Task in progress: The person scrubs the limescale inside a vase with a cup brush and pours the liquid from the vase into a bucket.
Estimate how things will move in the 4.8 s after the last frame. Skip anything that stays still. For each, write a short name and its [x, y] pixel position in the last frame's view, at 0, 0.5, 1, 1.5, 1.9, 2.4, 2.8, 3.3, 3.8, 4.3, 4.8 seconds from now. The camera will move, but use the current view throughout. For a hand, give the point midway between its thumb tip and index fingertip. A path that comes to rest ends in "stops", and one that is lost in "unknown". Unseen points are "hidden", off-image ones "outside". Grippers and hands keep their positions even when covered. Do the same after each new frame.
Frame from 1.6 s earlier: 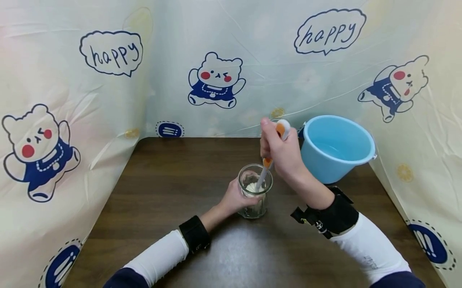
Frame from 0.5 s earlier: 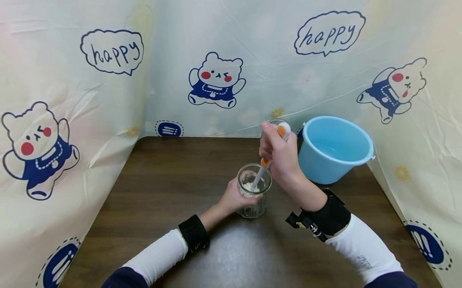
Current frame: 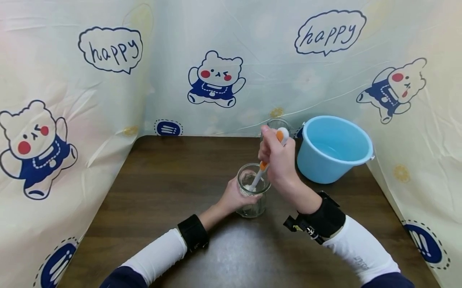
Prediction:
white and orange cup brush: [263, 167] [262, 168] [262, 167] [255, 169] [252, 174] [251, 177] [253, 177] [255, 177] [257, 181] [255, 180] [259, 174]
right hand: [260, 138] [256, 139] [254, 140] [235, 144] [231, 150] [233, 156] [237, 157] [242, 157] [248, 162] [243, 163] [244, 153]

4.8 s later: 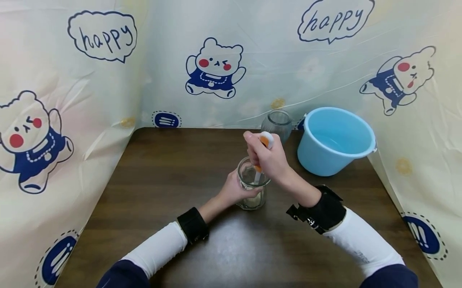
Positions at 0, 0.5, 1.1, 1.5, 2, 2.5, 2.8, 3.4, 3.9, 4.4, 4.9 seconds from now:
white and orange cup brush: [259, 170] [253, 170] [259, 161] [261, 158] [258, 156] [258, 159] [257, 160] [258, 165] [262, 163] [263, 161] [266, 154]
right hand: [244, 147] [239, 152] [246, 140] [246, 136] [237, 131] [240, 132] [239, 134] [245, 139] [254, 133] [257, 132] [259, 126]

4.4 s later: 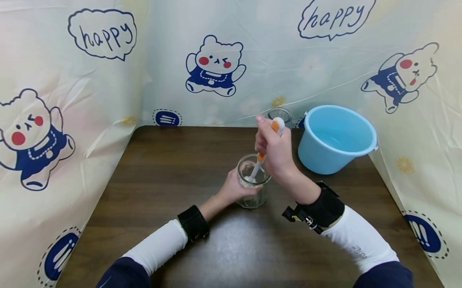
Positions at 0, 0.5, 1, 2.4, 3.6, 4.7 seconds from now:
white and orange cup brush: [261, 158] [264, 152] [261, 154] [263, 162] [255, 168] [258, 174]
right hand: [256, 130] [257, 123] [252, 131] [251, 136] [236, 142] [245, 153]

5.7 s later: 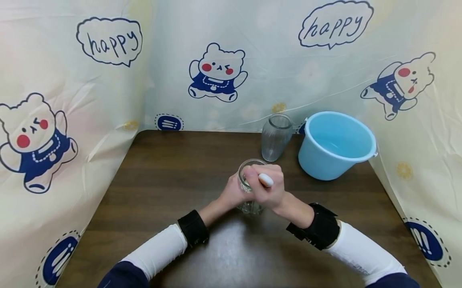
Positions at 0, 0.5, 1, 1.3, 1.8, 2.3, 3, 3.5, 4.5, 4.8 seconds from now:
white and orange cup brush: [257, 186] [257, 186] [261, 177] [259, 176] [265, 170] [276, 162] [272, 165] [274, 161] [273, 162] [268, 163]
right hand: [245, 179] [247, 180] [254, 171] [250, 166] [267, 151] [288, 136] [285, 139] [288, 132] [283, 134] [271, 135]

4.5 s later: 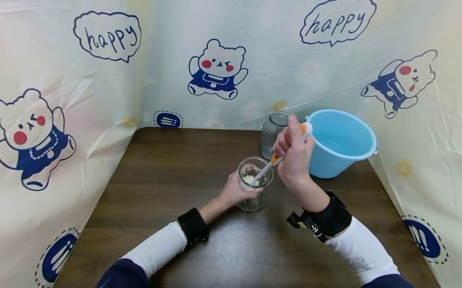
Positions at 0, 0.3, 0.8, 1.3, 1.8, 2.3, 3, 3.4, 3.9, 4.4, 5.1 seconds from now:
white and orange cup brush: [274, 160] [269, 162] [262, 168] [260, 170] [260, 171] [258, 171] [261, 167] [261, 168] [264, 162] [264, 161] [282, 149]
right hand: [285, 133] [272, 134] [256, 141] [252, 144] [251, 145] [251, 142] [254, 139] [250, 141] [254, 136] [253, 136] [294, 116]

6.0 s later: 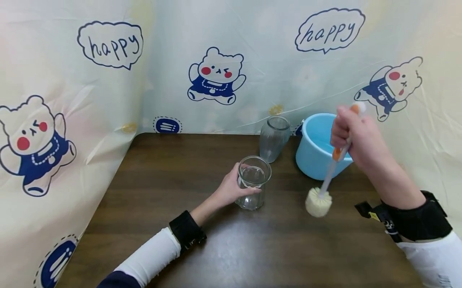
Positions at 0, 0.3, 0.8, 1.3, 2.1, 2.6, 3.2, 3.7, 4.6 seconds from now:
white and orange cup brush: [335, 160] [330, 179] [320, 205] [323, 219] [323, 220] [323, 220] stops
left hand: [247, 178] [248, 178] [247, 178] [247, 178] [247, 177] [248, 178] [244, 178] [210, 165] [193, 174]
right hand: [337, 118] [314, 141] [290, 171] [290, 185] [286, 189] [287, 187] [276, 171] [258, 176] [244, 176]

